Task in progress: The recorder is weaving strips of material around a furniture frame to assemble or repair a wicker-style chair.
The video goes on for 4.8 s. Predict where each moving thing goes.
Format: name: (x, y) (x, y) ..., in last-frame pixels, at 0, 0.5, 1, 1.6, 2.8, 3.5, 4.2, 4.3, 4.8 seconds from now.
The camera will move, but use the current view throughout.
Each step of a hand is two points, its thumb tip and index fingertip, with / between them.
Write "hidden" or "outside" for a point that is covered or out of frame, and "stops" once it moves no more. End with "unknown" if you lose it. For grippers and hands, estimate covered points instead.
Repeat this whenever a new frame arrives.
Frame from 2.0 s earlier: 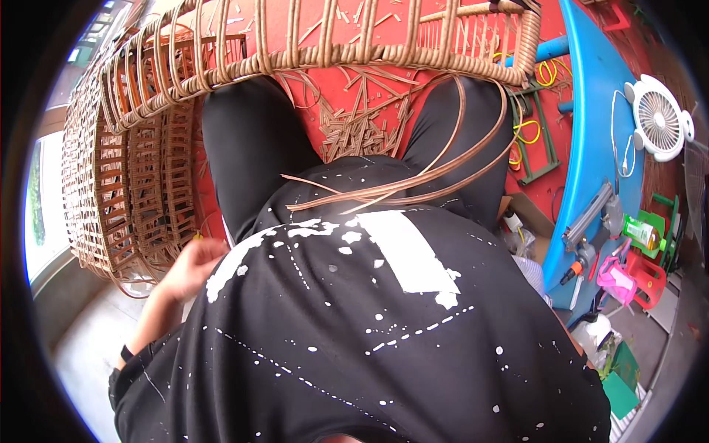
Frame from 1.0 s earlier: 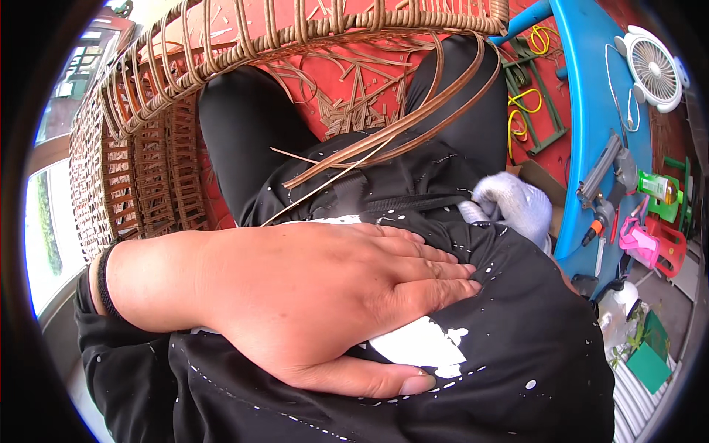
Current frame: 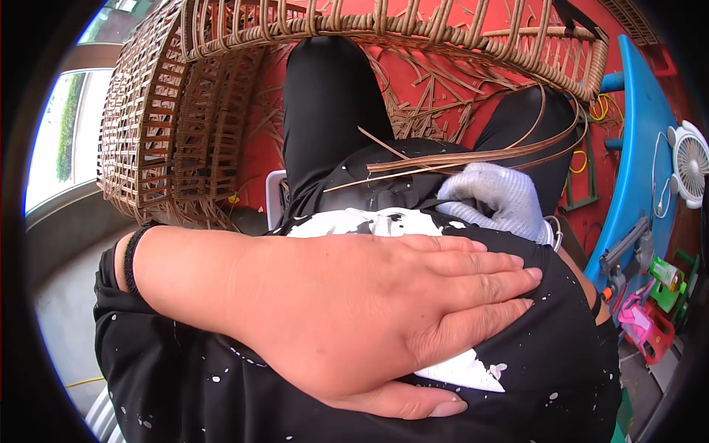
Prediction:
black strap with buckle: hidden hidden hidden hidden hidden hidden (539, 148) (554, 137) (528, 124)
left hand: (442, 398)/(522, 296) (430, 413)/(501, 323) (276, 288)/(288, 271) (308, 246)/(318, 227) (337, 239)/(348, 209) (288, 206)/(300, 201) (312, 215)/(312, 202) (311, 218)/(309, 199) (307, 191)/(316, 191)
right hand: (445, 214)/(447, 194) (445, 224)/(431, 205) (450, 192)/(432, 185) (424, 191)/(398, 184) (392, 216)/(371, 198) (430, 188)/(420, 171) (552, 112)/(537, 102) (573, 108)/(550, 97) (541, 126)/(519, 101)

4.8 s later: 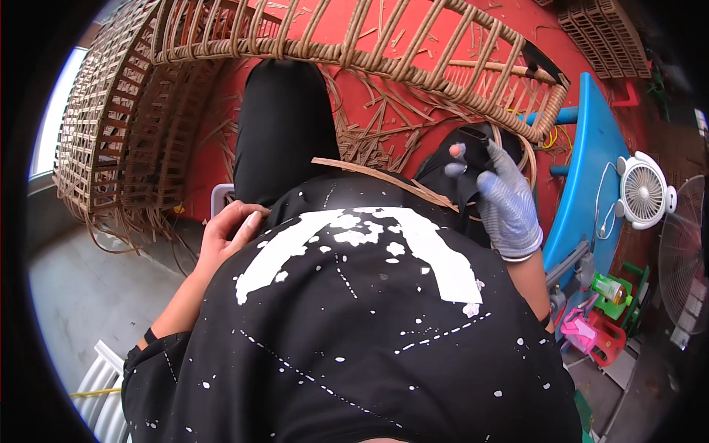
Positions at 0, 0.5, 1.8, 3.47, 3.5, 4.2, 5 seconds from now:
black strap with buckle: (474, 166) (420, 180) (424, 194) (420, 189) (420, 189) (419, 194) (423, 197)
left hand: (256, 216)/(264, 216) (303, 139)/(330, 161) (413, 174)/(406, 190) (416, 163)/(413, 191) (417, 163)/(414, 191) (425, 174)/(410, 209) (427, 175)/(409, 210)
right hand: (486, 171)/(468, 142) (414, 202)/(415, 152) (478, 209)/(487, 195) (442, 210)/(450, 193) (444, 209)/(448, 195) (439, 200)/(446, 196) (445, 204)/(443, 187)

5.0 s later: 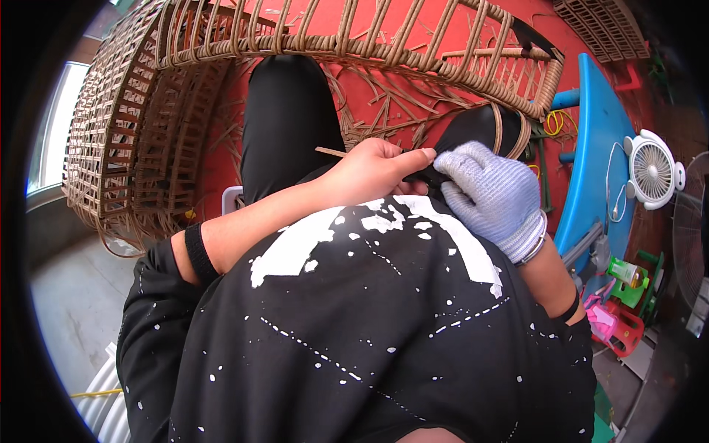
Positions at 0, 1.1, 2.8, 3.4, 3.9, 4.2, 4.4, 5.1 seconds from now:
black strap with buckle: (430, 176) (447, 166) (444, 194) (446, 184) (439, 194) (454, 190) (459, 190) (465, 187)
left hand: (432, 154)/(416, 190) (443, 187)/(457, 144) (429, 193)/(423, 191) (436, 179)/(435, 175) (434, 185)/(425, 183) (439, 196)/(450, 181) (448, 192)/(455, 177) (453, 184)/(453, 175)
right hand: (452, 182)/(449, 164) (462, 171)/(477, 169) (445, 217)/(436, 187) (445, 207)/(439, 177) (436, 224)/(441, 189) (444, 202)/(445, 178) (445, 201)/(446, 176) (462, 206)/(444, 185)

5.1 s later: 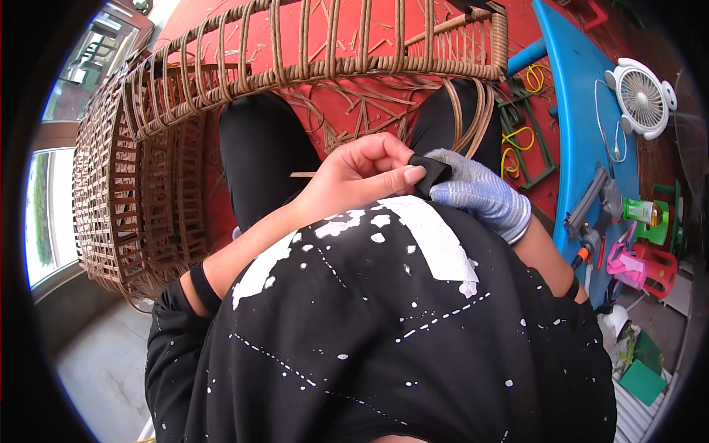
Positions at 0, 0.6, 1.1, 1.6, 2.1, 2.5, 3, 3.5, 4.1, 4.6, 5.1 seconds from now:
black strap with buckle: (429, 173) (424, 177) (427, 188) (432, 189) (459, 190) (448, 191) (443, 197) (450, 207) (433, 207) (450, 204) (447, 206)
left hand: (412, 174)/(411, 165) (400, 165)/(402, 162) (402, 163)/(408, 162) (405, 163)/(410, 163) (430, 183)/(428, 184) (424, 166)/(427, 170) (448, 223)/(434, 186) (424, 222)/(423, 194) (421, 224)/(426, 193) (424, 221)/(416, 192) (425, 230)/(423, 194)
right hand: (429, 193)/(412, 176) (438, 211)/(428, 182) (469, 227)/(456, 198) (469, 205)/(467, 194) (487, 162)/(491, 152) (477, 166)/(479, 160) (474, 176)/(480, 171) (515, 194)/(524, 189) (454, 206)/(466, 218) (505, 194)/(514, 210) (504, 206)/(496, 204)

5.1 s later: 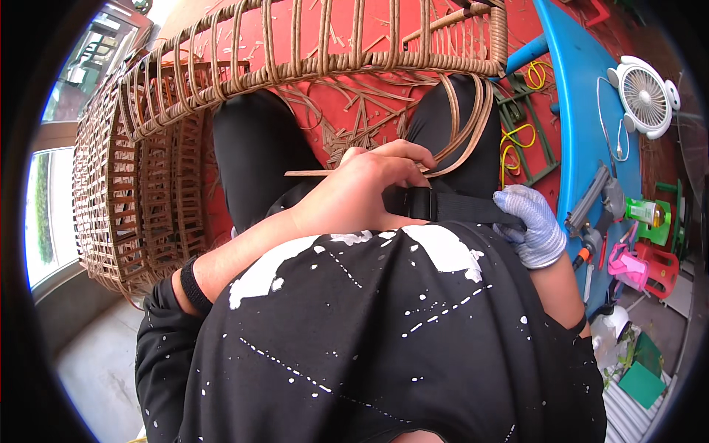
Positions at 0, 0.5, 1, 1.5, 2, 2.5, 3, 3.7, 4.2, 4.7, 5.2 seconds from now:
black strap with buckle: (443, 206) (445, 209) (447, 200) (427, 192) (415, 191) (402, 190) hidden hidden hidden (389, 193) (411, 196)
left hand: (420, 230)/(419, 194) (408, 229)/(403, 192) (426, 225)/(415, 193) (423, 218)/(420, 173) (394, 201)/(388, 173) (205, 261)/(211, 265) (260, 324)/(263, 321) (258, 258)/(272, 261) (281, 268)/(282, 251) (273, 271)/(279, 260) (381, 195)/(378, 187)
right hand: (503, 206)/(494, 204) (522, 190)/(527, 202) (532, 177)/(534, 190) (484, 194)/(488, 185) (407, 210)/(402, 180) (409, 208)/(404, 185) (419, 207)/(412, 184) (420, 191)/(412, 183) (375, 204)/(371, 189) (390, 209)/(390, 186) (398, 218)/(403, 178)

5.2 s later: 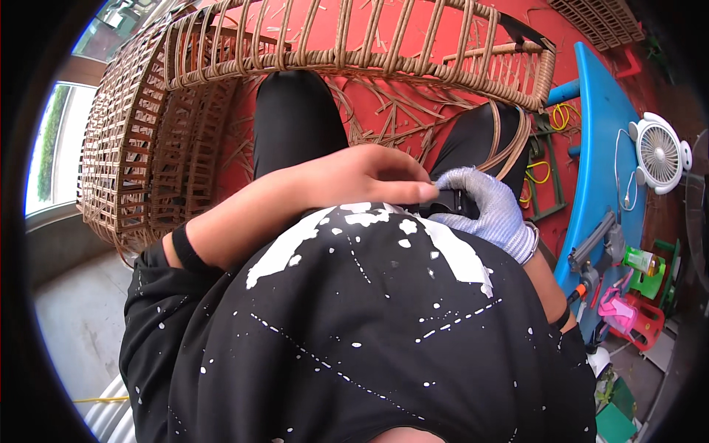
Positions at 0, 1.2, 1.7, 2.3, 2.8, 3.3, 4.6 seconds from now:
black strap with buckle: (449, 202) (459, 201) (470, 209) (474, 212) (472, 212) (476, 213) (468, 206)
left hand: (426, 194)/(417, 188) (444, 214)/(440, 188) (448, 201)/(464, 184) (450, 209)/(464, 193) (431, 197)/(436, 188) (461, 209)/(450, 198) (450, 192)/(438, 198)
right hand: (431, 221)/(442, 185) (464, 221)/(468, 190) (455, 225)/(463, 197) (456, 225)/(465, 197) (458, 227)/(471, 197) (463, 225)/(475, 198) (461, 223)/(477, 194)

